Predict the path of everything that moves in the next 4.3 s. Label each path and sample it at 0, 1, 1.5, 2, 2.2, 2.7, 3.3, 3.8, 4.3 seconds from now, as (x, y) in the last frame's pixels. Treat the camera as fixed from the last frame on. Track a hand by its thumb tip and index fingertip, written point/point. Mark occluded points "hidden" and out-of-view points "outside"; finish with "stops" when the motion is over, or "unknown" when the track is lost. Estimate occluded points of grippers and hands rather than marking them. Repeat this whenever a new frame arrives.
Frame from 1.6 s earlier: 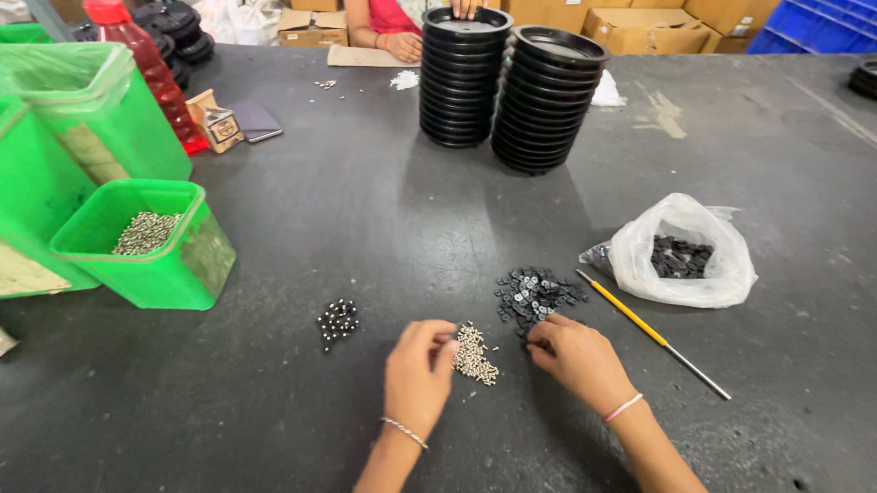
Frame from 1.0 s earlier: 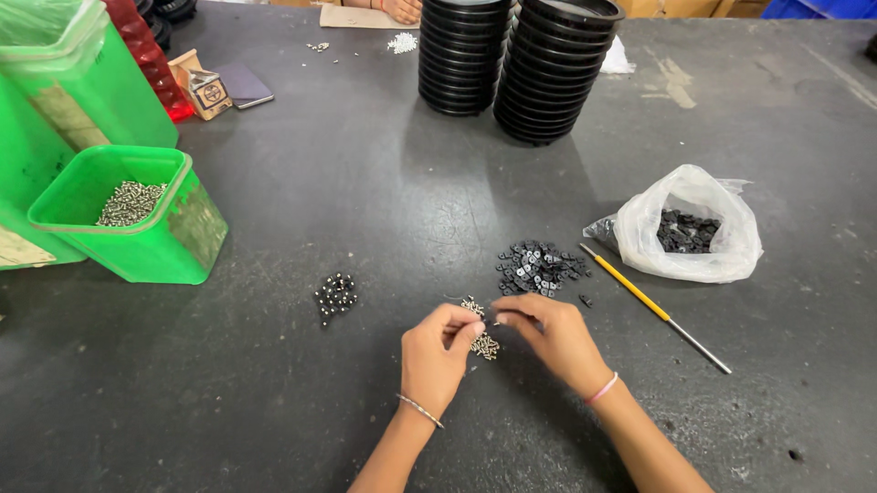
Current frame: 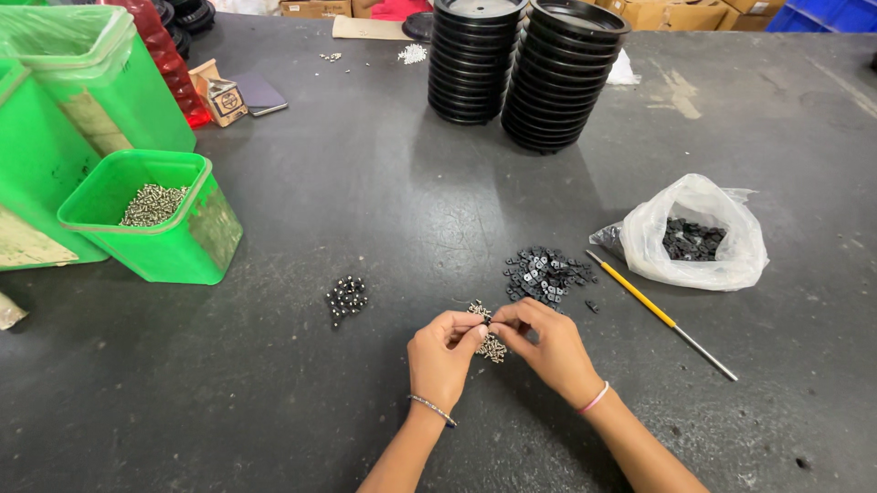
small black plastic piece: (486, 322) (469, 308) (479, 315) (487, 321) (489, 325) (493, 332) hidden hidden hidden
left hand: (482, 328)/(480, 319) (465, 313)/(467, 308) (475, 323)/(475, 312) (483, 329)/(481, 323) (487, 331)/(484, 324) (485, 335)/(484, 329) (348, 305)/(343, 300) (432, 313)/(426, 296) (490, 335)/(487, 324)
right hand: (497, 330)/(498, 319) (504, 327)/(502, 316) (499, 327)/(498, 314) (500, 329)/(497, 320) (501, 330)/(498, 321) (504, 337)/(497, 326) (548, 295)/(547, 281) (534, 325)/(537, 317) (502, 329)/(494, 323)

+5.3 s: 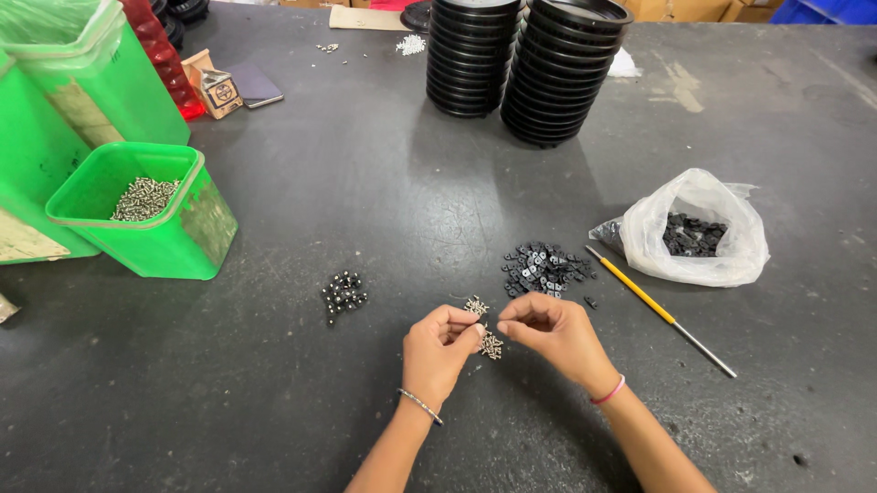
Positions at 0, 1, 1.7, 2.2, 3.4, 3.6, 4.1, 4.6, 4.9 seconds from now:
small black plastic piece: (482, 323) (486, 322) (496, 317) (469, 306) (497, 328) hidden hidden hidden hidden
small black plastic piece: hidden hidden hidden hidden hidden hidden (520, 314) (490, 329) (468, 312)
left hand: (479, 326)/(478, 320) (483, 328)/(480, 322) (491, 327)/(490, 317) (468, 314)/(473, 302) (496, 338)/(495, 330) (472, 320)/(469, 313) (367, 295)/(355, 277) (484, 329)/(481, 318) (463, 317)/(466, 303)
right hand: (506, 329)/(505, 322) (499, 327)/(498, 315) (509, 321)/(500, 309) (509, 346)/(502, 339) (508, 331)/(501, 322) (508, 327)/(503, 310) (529, 321)/(528, 308) (502, 335)/(498, 323) (498, 331)/(492, 317)

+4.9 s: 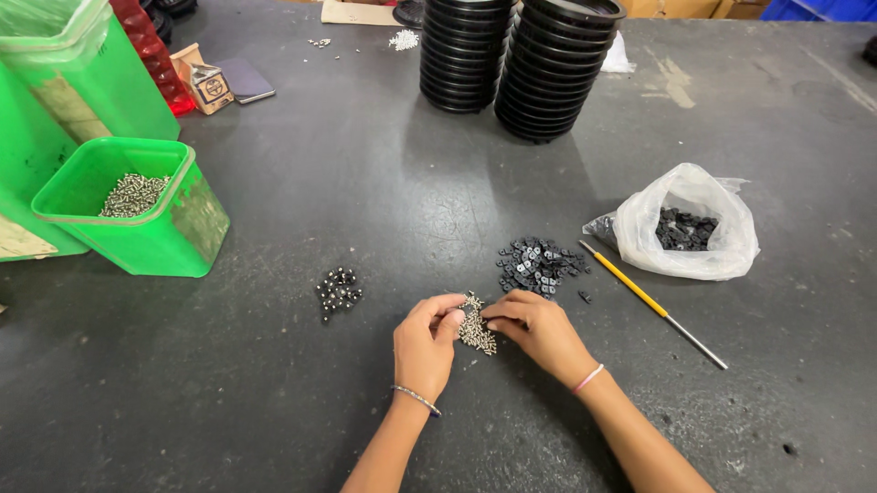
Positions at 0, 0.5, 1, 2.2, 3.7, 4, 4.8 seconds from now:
small black plastic piece: (463, 308) (465, 310) (466, 312) (484, 314) (483, 312) (484, 314) (487, 319)
left hand: (458, 313)/(461, 298) (461, 314)/(462, 304) (462, 317)/(463, 308) (482, 322)/(481, 313) stops

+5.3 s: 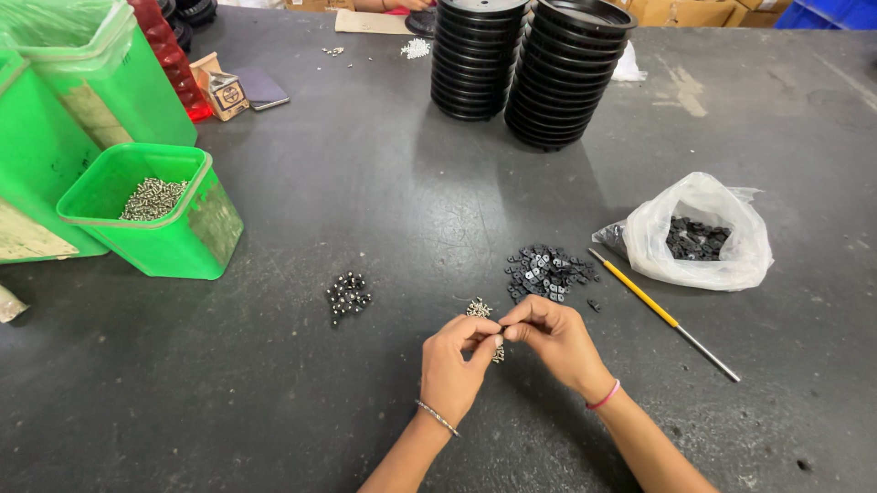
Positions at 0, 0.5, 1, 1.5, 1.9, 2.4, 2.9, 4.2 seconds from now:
yellow-handled metal rod tool: (665, 314) (665, 314) (665, 314) (665, 314) (665, 314) (659, 315) (568, 307) (564, 315)
small black plastic piece: (502, 331) (500, 331) (504, 336) (502, 336) (499, 332) (470, 307) (441, 298) (446, 314)
left hand: (497, 337)/(495, 327) (494, 339)/(494, 331) (500, 342)/(498, 336) (496, 342)/(494, 336) (495, 339)/(492, 332) (464, 315)/(464, 314) (437, 305)/(443, 291) (447, 319)/(448, 307)
right hand: (510, 331)/(506, 327) (510, 333)/(506, 329) (510, 337)/(510, 332) (509, 336)/(509, 334) (503, 333)/(502, 330) (627, 291)/(633, 288) (524, 307)/(519, 288) (514, 326)/(504, 310)

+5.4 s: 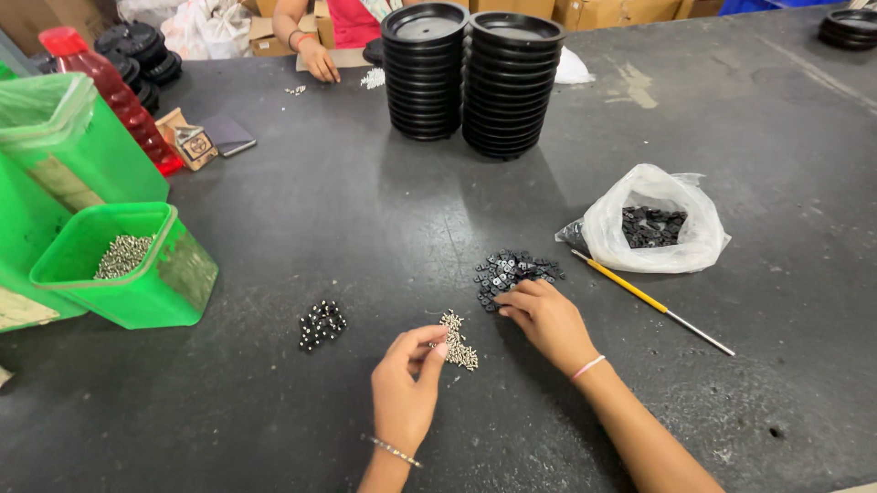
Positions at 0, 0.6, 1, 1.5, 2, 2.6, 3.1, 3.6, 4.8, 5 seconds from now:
small black plastic piece: hidden (469, 336) (461, 330) (470, 328) (472, 330) (477, 332) (478, 332) (478, 335) (439, 327) (438, 331)
left hand: (440, 344)/(441, 330) (462, 340)/(456, 330) (459, 335)/(458, 326) (466, 334)/(463, 325) (469, 338)/(466, 331) (469, 338)/(468, 329) (472, 339)/(469, 332) (473, 343)/(470, 335) (437, 331)/(444, 326) (438, 333)/(443, 331)
right hand: (506, 313)/(501, 301) (481, 338)/(475, 328) (487, 339)/(479, 330) (483, 331)/(477, 320) (485, 334)/(480, 322) (490, 334)/(474, 322) (493, 332)/(477, 322) (490, 335)/(478, 327) (478, 322)/(478, 313) (484, 323)/(482, 313)

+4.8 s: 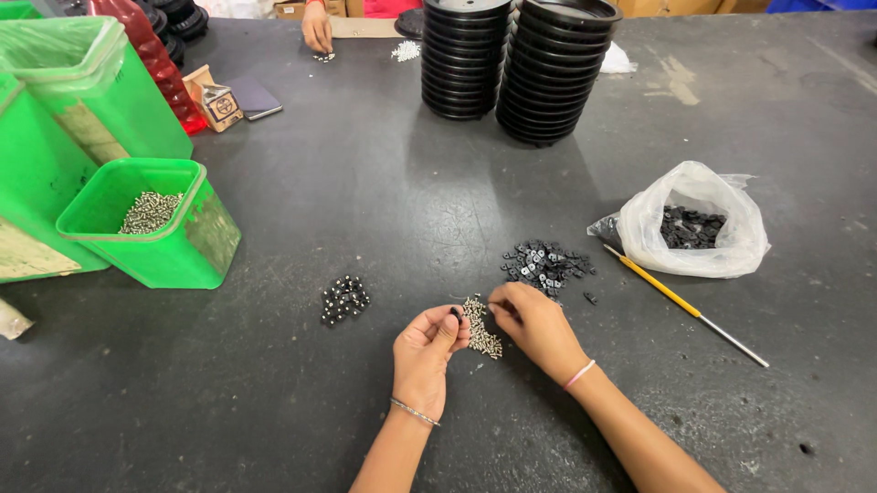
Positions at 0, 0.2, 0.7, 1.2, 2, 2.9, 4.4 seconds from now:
yellow-handled metal rod tool: (687, 305) (687, 305) (687, 305) (687, 305) (687, 305) (687, 305) (553, 306)
small black plastic piece: (455, 312) (453, 316) (473, 317) (482, 323) (479, 333) (478, 336) (431, 307)
left hand: (453, 317)/(460, 312) (453, 318)/(458, 317) (469, 322)/(469, 316) (476, 329)/(474, 327) (480, 340)/(473, 338) (477, 344)/(475, 345) (427, 310)/(432, 298)
right hand: (495, 311)/(496, 302) (500, 313)/(500, 302) (500, 318)/(492, 311) (494, 327)/(490, 319) (491, 338)/(482, 328) (487, 339)/(482, 333) (507, 315)/(500, 305)

